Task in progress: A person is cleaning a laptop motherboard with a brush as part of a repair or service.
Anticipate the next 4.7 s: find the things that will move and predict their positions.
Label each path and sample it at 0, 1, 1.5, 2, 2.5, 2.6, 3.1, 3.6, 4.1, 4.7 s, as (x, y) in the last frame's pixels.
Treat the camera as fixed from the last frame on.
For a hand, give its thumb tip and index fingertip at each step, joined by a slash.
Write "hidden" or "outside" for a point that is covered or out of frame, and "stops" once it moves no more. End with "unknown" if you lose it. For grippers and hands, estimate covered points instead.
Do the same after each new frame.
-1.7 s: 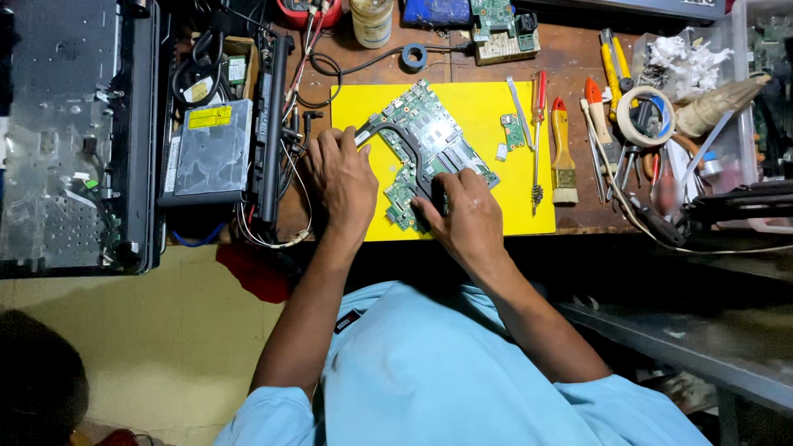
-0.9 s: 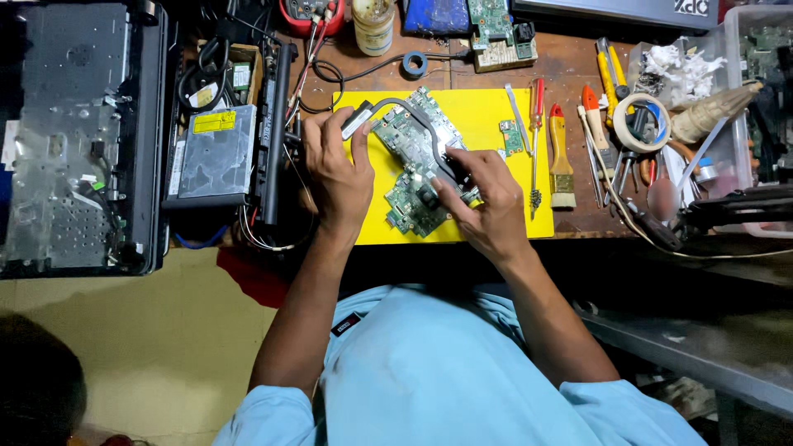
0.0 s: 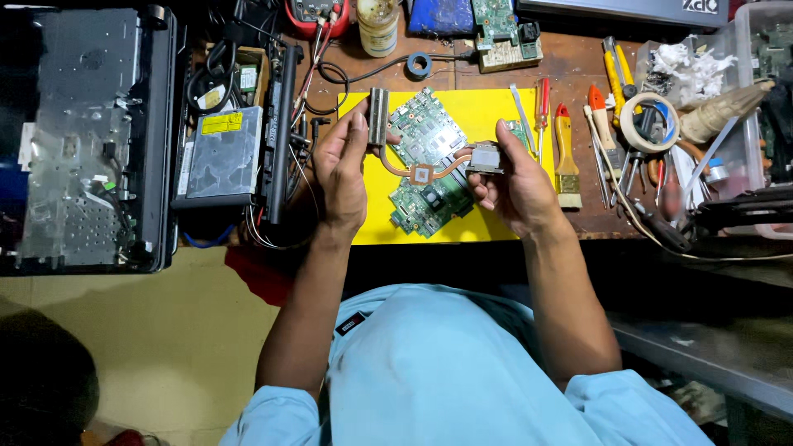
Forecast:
copper heat pipe heatsink: (421, 173) (409, 140) (457, 149) (527, 181) (554, 211) (559, 215) (595, 241) (610, 239) (622, 244) (609, 248)
yellow paintbrush with red tip: (566, 161) (566, 161) (566, 161) (592, 148) outside outside outside outside outside outside
left hand: (360, 121)/(369, 96) (388, 130)/(417, 105) (450, 127)/(478, 112) (527, 143)/(554, 149) (557, 181)/(562, 174) (558, 187)/(566, 180) (601, 201)/(601, 198) (607, 209)/(626, 189) (619, 216)/(641, 195) (609, 208)/(631, 187)
right hand: (503, 122)/(473, 155) (470, 170)/(439, 155) (576, 158)/(599, 148) (564, 169)/(570, 170) (699, 176)/(714, 167) (700, 185)/(715, 172) (737, 215)/(736, 219) (697, 227)/(705, 235) (728, 226)/(734, 233) (763, 230)/(759, 243)

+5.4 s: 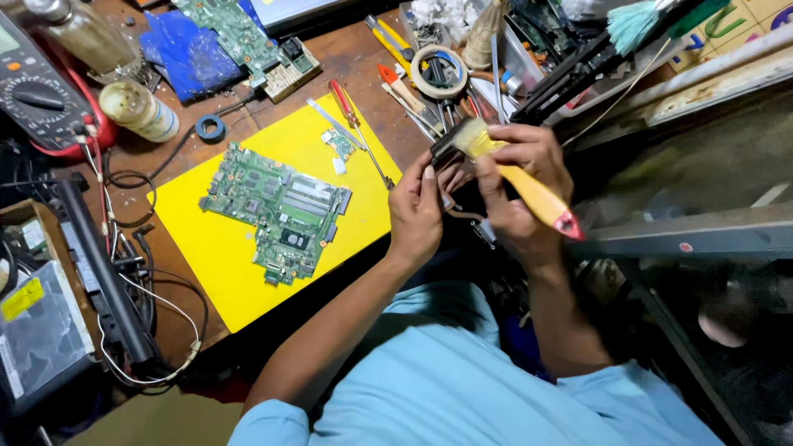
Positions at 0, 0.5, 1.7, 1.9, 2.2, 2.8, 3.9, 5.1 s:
copper heat pipe heatsink: (449, 199) (448, 193) (447, 198) (453, 198) (455, 195) (414, 130) (375, 137) (370, 156)
yellow paintbrush with red tip: (520, 180) (509, 178) (507, 195) (518, 189) (531, 191) (552, 173) (487, 231) (501, 179)
left hand: (431, 168)/(439, 143) (433, 176)/(447, 149) (433, 180)/(440, 152) (443, 181)/(454, 153) (439, 186)/(451, 159) (423, 185)/(424, 143) (405, 159)/(424, 157) (384, 172)/(397, 184)
right hand: (479, 154)/(495, 161) (477, 158)/(485, 168) (469, 176)/(479, 188) (480, 160)/(489, 173) (492, 161)/(506, 177) (510, 156)/(503, 160) (457, 190)/(463, 210) (461, 156)/(471, 168)

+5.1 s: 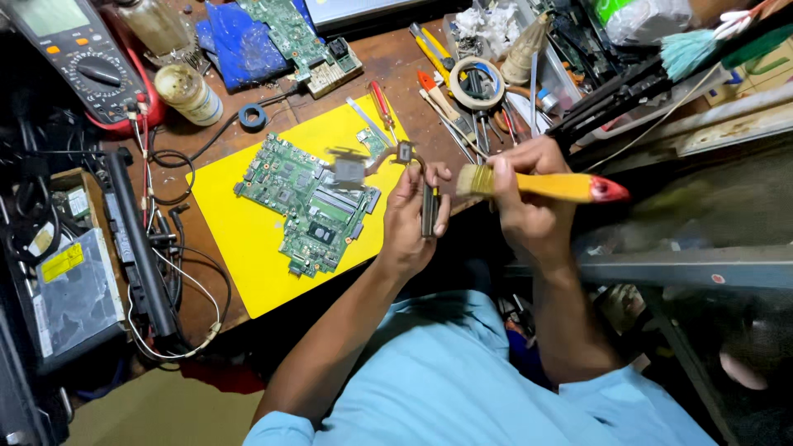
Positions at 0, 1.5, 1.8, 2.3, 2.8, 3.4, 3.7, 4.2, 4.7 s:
copper heat pipe heatsink: (406, 154) (444, 162) (471, 159) (501, 166) (483, 131) (420, 173) (418, 185) (425, 199) (417, 170)
yellow paintbrush with red tip: (539, 186) (501, 167) (515, 171) (546, 192) (515, 173) (495, 194) (488, 195) (497, 203) (492, 216)
left hand: (418, 170)/(429, 184) (449, 195)/(456, 196) (437, 175)/(482, 197) (432, 194)/(487, 219) (425, 176)/(434, 160) (417, 169)/(423, 175) (408, 180)/(417, 184) (417, 192)/(425, 193) (410, 184)/(418, 184)
right hand: (501, 160)/(509, 173) (460, 161)/(456, 173) (477, 158)/(476, 177) (506, 179)/(497, 192) (475, 150)/(473, 171) (458, 193)/(467, 177) (449, 194)/(449, 184) (452, 194)/(457, 189) (450, 211)/(453, 207)

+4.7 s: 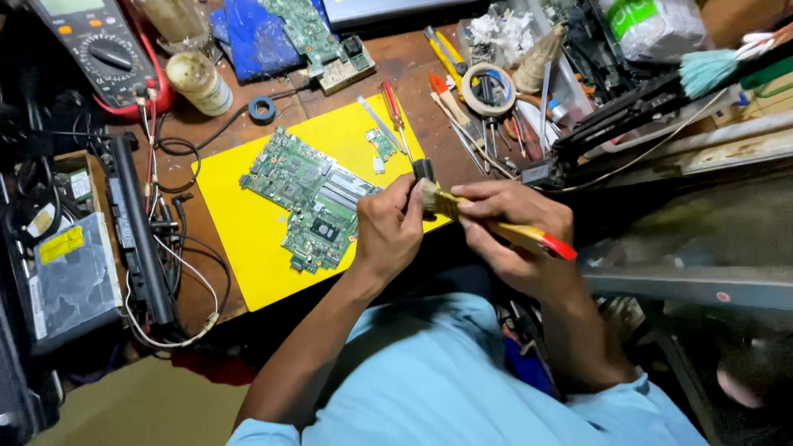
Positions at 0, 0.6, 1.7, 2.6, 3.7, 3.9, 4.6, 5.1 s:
copper heat pipe heatsink: (424, 173) (422, 185) (420, 197) (424, 202) (374, 147) (350, 139) (334, 131) (204, 179)
yellow paintbrush with red tip: (499, 223) (514, 194) (508, 215) (504, 184) (474, 151) (447, 136) (452, 151) (452, 151)
left hand: (417, 187)/(424, 188) (414, 178)/(427, 187) (412, 187)/(425, 195) (412, 195)/(424, 197) (307, 173)/(321, 163) (291, 179)/(297, 168) (294, 197)/(291, 186) (170, 281)/(195, 267)
right hand: (457, 216)/(460, 212) (477, 172)/(482, 169) (458, 200)/(465, 199) (470, 164)/(471, 164) (452, 152)/(479, 170) (426, 142)/(460, 148) (330, 165)/(323, 160) (213, 212)/(205, 217)

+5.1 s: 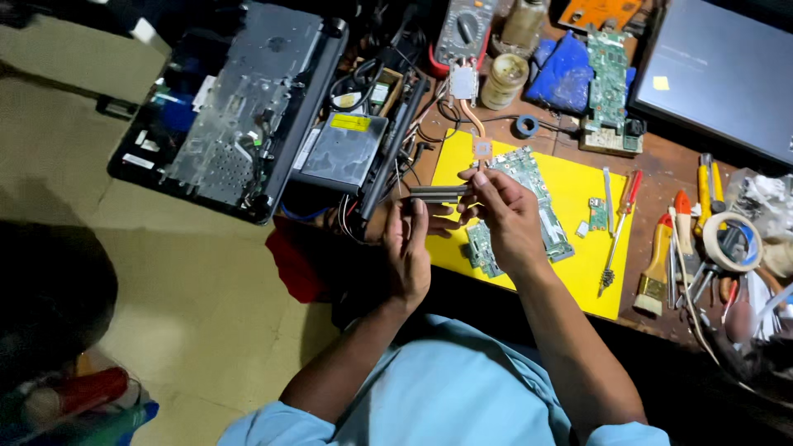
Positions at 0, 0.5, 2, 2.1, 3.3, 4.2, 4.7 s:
copper heat pipe heatsink: (481, 149) (319, 123) (274, 119) stops
green laptop motherboard: (520, 211) (520, 211) (520, 211) (521, 212) (525, 216) (518, 176) (509, 183)
left hand: (423, 199)/(436, 201) (267, 198)/(284, 201) (474, 216)/(477, 202) (471, 213)/(475, 200) (499, 219)/(494, 219) (494, 208)/(480, 213) (488, 222)/(483, 216)
right hand: (479, 176)/(464, 174) (318, 147)/(320, 146) (557, 257)/(576, 241) (564, 256)/(579, 242) (558, 257)/(579, 246) (563, 226)/(570, 206) (570, 217)/(578, 197)

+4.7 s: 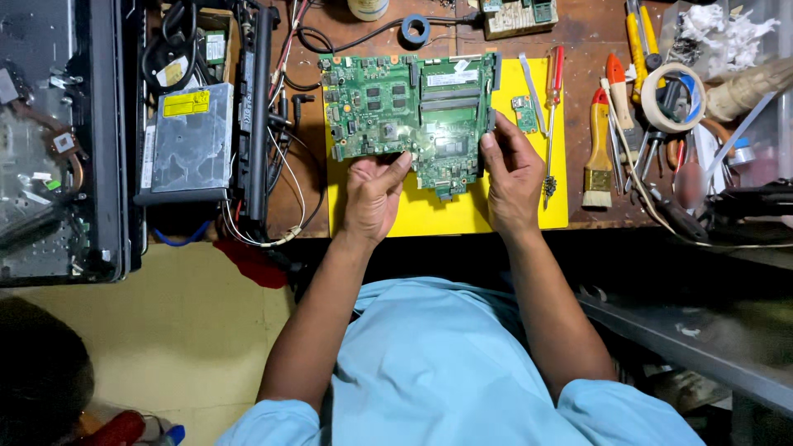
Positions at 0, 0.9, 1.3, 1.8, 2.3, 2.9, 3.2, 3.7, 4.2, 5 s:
left hand: (406, 167)/(398, 163) (413, 164)/(402, 159) (412, 163)/(387, 181) (412, 165)/(393, 180) (414, 162)/(382, 191) (411, 163)/(391, 176) (404, 165)/(395, 155) (397, 162)/(388, 153) (395, 161)/(389, 151) (399, 146)/(389, 145)

